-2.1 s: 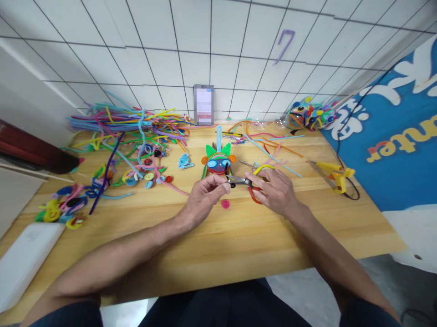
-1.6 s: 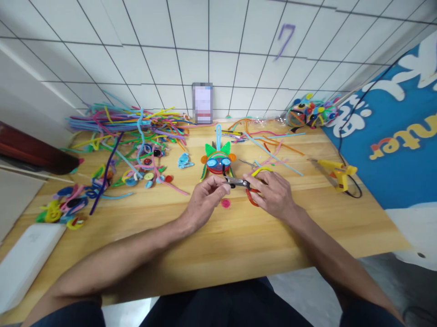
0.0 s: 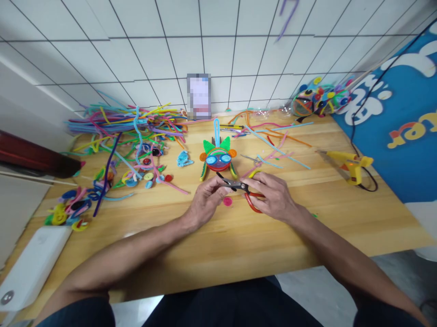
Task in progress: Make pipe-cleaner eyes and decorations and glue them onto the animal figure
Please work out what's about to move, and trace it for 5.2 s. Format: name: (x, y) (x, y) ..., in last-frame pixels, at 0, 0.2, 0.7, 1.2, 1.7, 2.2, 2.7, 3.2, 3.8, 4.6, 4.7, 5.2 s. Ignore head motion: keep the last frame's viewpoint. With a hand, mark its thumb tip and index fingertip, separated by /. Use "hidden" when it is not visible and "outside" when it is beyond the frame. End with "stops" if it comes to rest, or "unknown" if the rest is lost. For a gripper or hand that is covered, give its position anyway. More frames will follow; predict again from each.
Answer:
red and yellow handled scissors: (246, 188) (245, 188) (245, 189) (244, 190) (243, 190) (244, 189) (250, 193) (247, 195) (301, 172) (311, 182) stops
black pipe-cleaner coil: (233, 188) (233, 188) (234, 189) (234, 190) (234, 190) (236, 191) (240, 194) (238, 198) (237, 197) (233, 191) (235, 190) (238, 191)
left hand: (233, 187)/(231, 191) (233, 187)/(230, 191) (233, 189)/(229, 193) (233, 189)/(231, 193) (234, 190)/(232, 193) (236, 190)/(233, 191) (236, 192)/(233, 192) (236, 199)/(233, 198) (237, 198)/(231, 199) (234, 194)/(234, 195) (231, 186)/(234, 190) (238, 193)/(233, 195)
right hand: (248, 191)/(239, 181) (247, 192)/(239, 182) (246, 194)/(238, 183) (244, 195)/(238, 184) (241, 196)/(237, 186) (242, 196)/(237, 185) (249, 197)/(242, 187) (247, 200)/(240, 190) (304, 178)/(301, 169) (235, 197)/(238, 198) (236, 197)/(243, 199) (240, 192)/(240, 192)

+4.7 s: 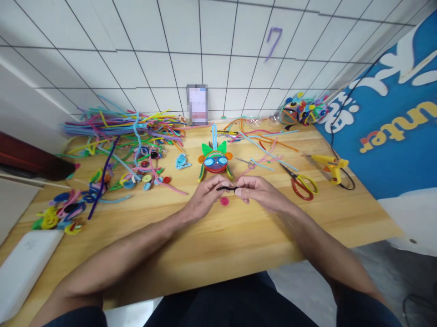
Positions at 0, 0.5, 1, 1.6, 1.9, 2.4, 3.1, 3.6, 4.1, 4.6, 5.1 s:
left hand: (229, 184)/(231, 189) (235, 191)/(230, 194) (232, 188)/(231, 192) (232, 187)/(228, 192) (230, 184)/(228, 188) (230, 184)/(229, 188) (232, 187)/(227, 190) (233, 190)/(231, 191) (231, 185)/(227, 189) (230, 188)/(227, 192) (230, 183)/(225, 186)
right hand: (234, 194)/(240, 196) (237, 191)/(237, 191) (236, 185)/(236, 186) (233, 189)/(235, 192) (233, 186)/(231, 190) (236, 189)/(237, 192) (234, 188)/(234, 192) (237, 191)/(237, 195) (232, 187)/(232, 191) (235, 188)/(235, 193) (232, 187)/(232, 190)

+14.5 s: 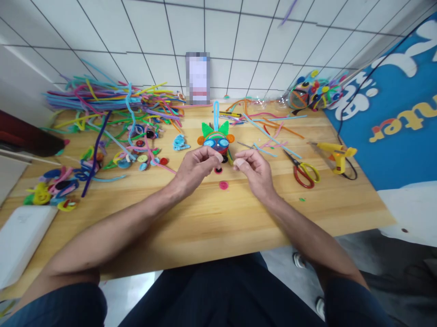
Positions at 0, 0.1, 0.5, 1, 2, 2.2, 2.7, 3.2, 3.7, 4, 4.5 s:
black pipe-cleaner coil: (225, 160) (226, 161) (229, 167) (230, 168) (225, 184) (224, 184) (222, 181) stops
yellow hot glue gun: (338, 153) (338, 153) (338, 153) (338, 153) (338, 153) (338, 153) (341, 150) (342, 142) (255, 155) (253, 159) (250, 162)
left hand: (223, 159)/(221, 162) (225, 161)/(220, 165) (230, 167)/(224, 173) (230, 169)/(227, 173) (225, 184)/(219, 187) (224, 184)/(219, 189) (221, 182)/(216, 185) (222, 178)/(216, 182) stops
right hand: (236, 160)/(235, 157) (236, 161)/(236, 161) (231, 168)/(232, 171) (232, 169)/(232, 173) (291, 153)/(290, 156) (293, 151)/(291, 156) (335, 153)/(332, 160) (330, 146)/(330, 145) (251, 164)/(257, 166) (252, 169)/(251, 166) (252, 171)/(251, 167)

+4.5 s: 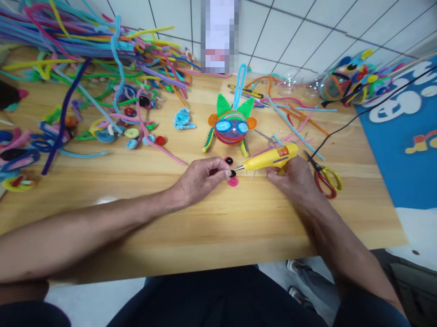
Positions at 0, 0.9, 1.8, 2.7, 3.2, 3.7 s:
yellow hot glue gun: (272, 158) (273, 159) (272, 159) (272, 160) (325, 158) (382, 156)

